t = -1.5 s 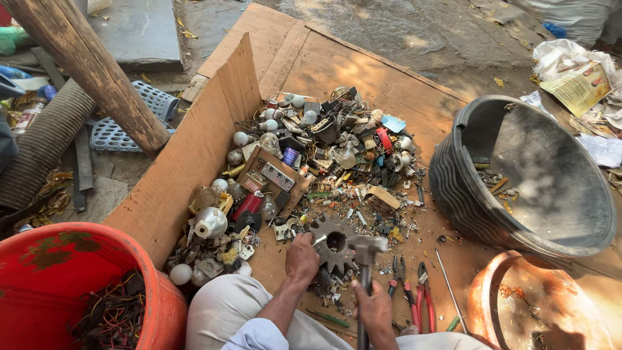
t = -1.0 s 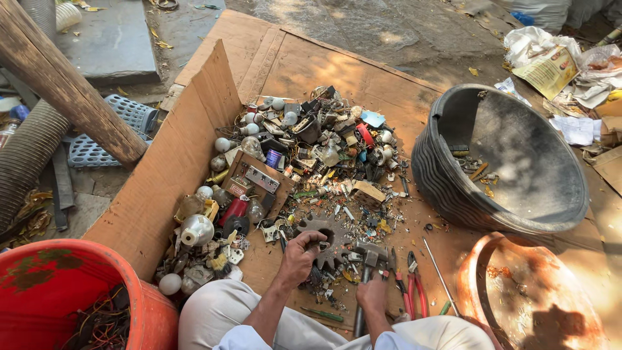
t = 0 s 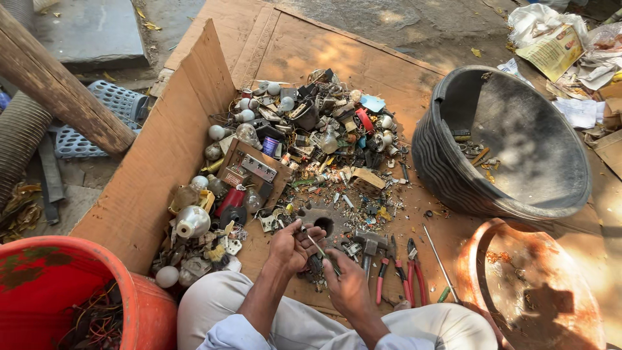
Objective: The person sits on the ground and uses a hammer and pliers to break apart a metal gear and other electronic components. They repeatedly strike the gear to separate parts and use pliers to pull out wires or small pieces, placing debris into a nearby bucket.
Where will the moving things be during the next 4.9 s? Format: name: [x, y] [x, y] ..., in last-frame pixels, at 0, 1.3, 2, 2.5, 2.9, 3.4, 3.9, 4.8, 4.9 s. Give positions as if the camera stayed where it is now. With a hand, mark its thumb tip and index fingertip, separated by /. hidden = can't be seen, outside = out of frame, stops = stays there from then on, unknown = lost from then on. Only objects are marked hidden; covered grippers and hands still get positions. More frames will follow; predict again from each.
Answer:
small green screwdriver: [326, 257] [318, 244] [321, 245] [308, 251] [304, 244] [306, 240] [339, 251] [330, 247] [328, 252]
small flat silver metal part: [301, 229] [299, 215] [310, 224] [296, 227] [300, 228] [303, 226] [309, 219] [315, 236] [314, 236]
left hand: [297, 221]/[308, 226] [295, 215]/[310, 216] [309, 227]/[321, 230] [288, 220]/[302, 221] [292, 220]/[305, 223] [302, 226]/[315, 230] [310, 221]/[315, 214] [321, 234]/[320, 231] [328, 231]/[318, 233]
right hand: [326, 262]/[329, 251] [322, 255]/[325, 244] [324, 251]/[324, 244] [311, 259]/[314, 249] [306, 249]/[309, 240] [307, 243]/[309, 241] [342, 260]/[348, 252] [342, 254]/[335, 250] [340, 257]/[334, 254]

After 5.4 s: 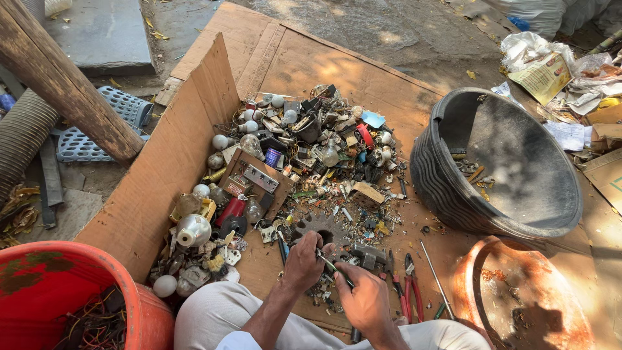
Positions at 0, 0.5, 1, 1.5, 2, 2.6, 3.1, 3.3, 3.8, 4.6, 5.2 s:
small green screwdriver: [335, 269] [325, 264] [341, 259] [345, 260] [359, 262] [379, 285] [399, 308] [454, 338] outside hidden hidden
small flat silver metal part: [318, 252] [312, 244] [318, 246] [323, 246] [341, 255] [362, 259] [360, 294] [409, 311] outside hidden hidden
left hand: [332, 244]/[317, 244] [323, 237]/[310, 247] [324, 240]/[314, 250] [321, 247]/[316, 246] [319, 246]/[316, 243] [330, 263]/[326, 250] [328, 312]/[323, 267] [301, 302]/[297, 269] [293, 291]/[291, 263] [302, 325]/[300, 290] [314, 258]/[304, 237]
right hand: [338, 275]/[340, 263] [327, 273]/[330, 261] [339, 262]/[343, 250] [324, 263]/[331, 251] [345, 258]/[343, 256] [383, 269]/[377, 258] [374, 301]/[371, 291] [431, 325]/[420, 328] outside [512, 349]/[506, 349] outside

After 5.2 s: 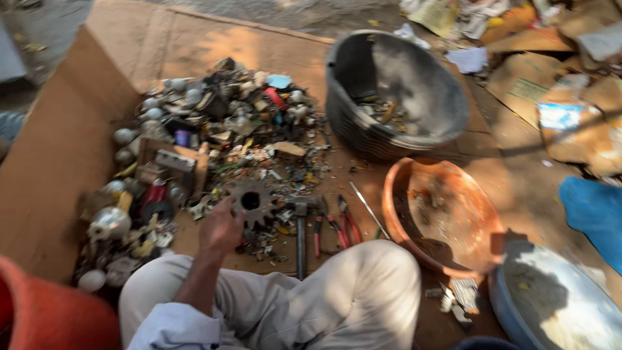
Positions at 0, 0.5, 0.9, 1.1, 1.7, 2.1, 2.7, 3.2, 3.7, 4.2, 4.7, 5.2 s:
small round metal socket: hidden hidden hidden hidden hidden hidden hidden hidden [269, 188] [289, 215] [293, 201] hidden
thin greenish scrap strip: hidden [235, 163] [235, 176] [238, 180] [191, 179] [201, 180] [176, 174] [216, 176] [235, 182] [255, 188] [235, 182] [105, 206]
left hand: [245, 207]/[235, 192] [240, 168]/[231, 161] [239, 178]/[232, 173] [244, 180]/[239, 177] [201, 173]/[200, 174] [207, 171]/[205, 172] [182, 169]/[174, 161] [222, 171]/[219, 170] [260, 190]/[254, 170] [258, 194]/[261, 187] [244, 184]/[244, 184] [104, 221]/[95, 208]

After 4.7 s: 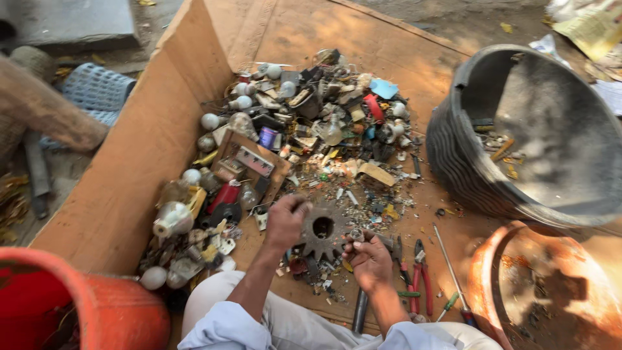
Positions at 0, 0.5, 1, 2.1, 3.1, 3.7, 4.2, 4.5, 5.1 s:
hammer with dark handle: [362, 301] hidden hidden [370, 271] [336, 252] [328, 247] [339, 253] [326, 252] [344, 252]
small round metal socket: [356, 236] hidden hidden [305, 233] [304, 233] [300, 232] [301, 232] [296, 233] [300, 231]
thin greenish scrap strip: [299, 204] [171, 245] hidden hidden hidden hidden hidden hidden hidden
left hand: [308, 210]/[308, 208] [168, 262]/[161, 244] [192, 345]/[212, 313] [295, 242]/[295, 236] [295, 240]/[297, 241] [295, 235]/[296, 239] [294, 234]/[294, 237] [295, 234]/[294, 237] [305, 235]/[290, 226]
right hand: [360, 246]/[362, 236] [346, 250]/[350, 237] [262, 267]/[261, 250] [368, 260]/[367, 261] [327, 260]/[338, 246] [323, 257]/[331, 239] [332, 259]/[342, 242] [319, 261]/[333, 243] [333, 256]/[336, 248]

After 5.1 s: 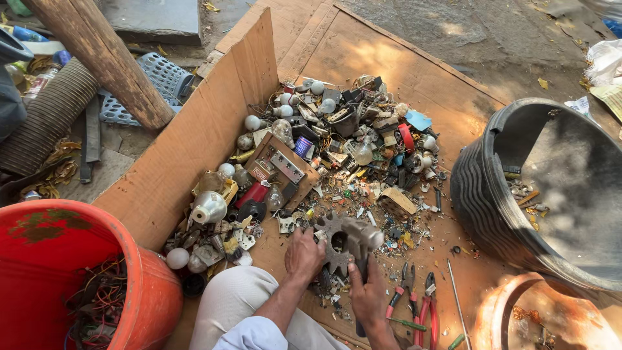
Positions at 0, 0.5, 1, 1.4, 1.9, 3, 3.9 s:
hammer with dark handle: [361, 262] [344, 261] [346, 263] [341, 262] [347, 265] [357, 266] [363, 290]
left hand: [324, 240]/[310, 229] [319, 243]/[310, 231] [316, 249]/[317, 234] [316, 247]/[315, 231] [312, 252]/[314, 234] [315, 239]/[310, 228] [349, 263]/[345, 249]
right hand: [350, 265]/[354, 257] [339, 266]/[351, 250] [340, 272]/[349, 258] [337, 272]/[350, 255] [340, 271]/[344, 258] [351, 263]/[351, 266] [354, 293]/[368, 294]

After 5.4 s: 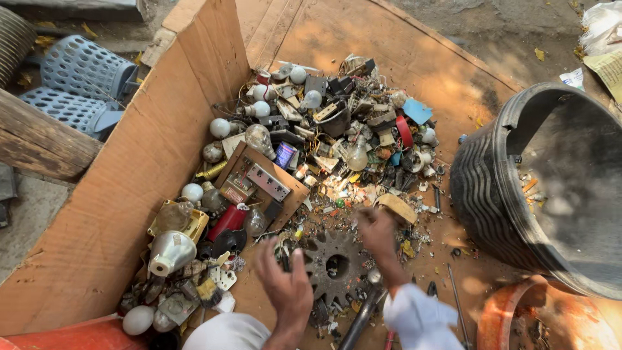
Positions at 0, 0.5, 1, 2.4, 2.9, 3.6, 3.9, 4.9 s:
beige rectangular switch block: [398, 208] [398, 208] [398, 208] [430, 220] [442, 224] [447, 231] stops
right hand: [354, 220]/[354, 217] [340, 204]/[344, 208] outside [429, 225]/[445, 216] [438, 228]/[452, 219] [387, 214]/[393, 203] [374, 210]/[380, 192] [403, 211]/[406, 207]

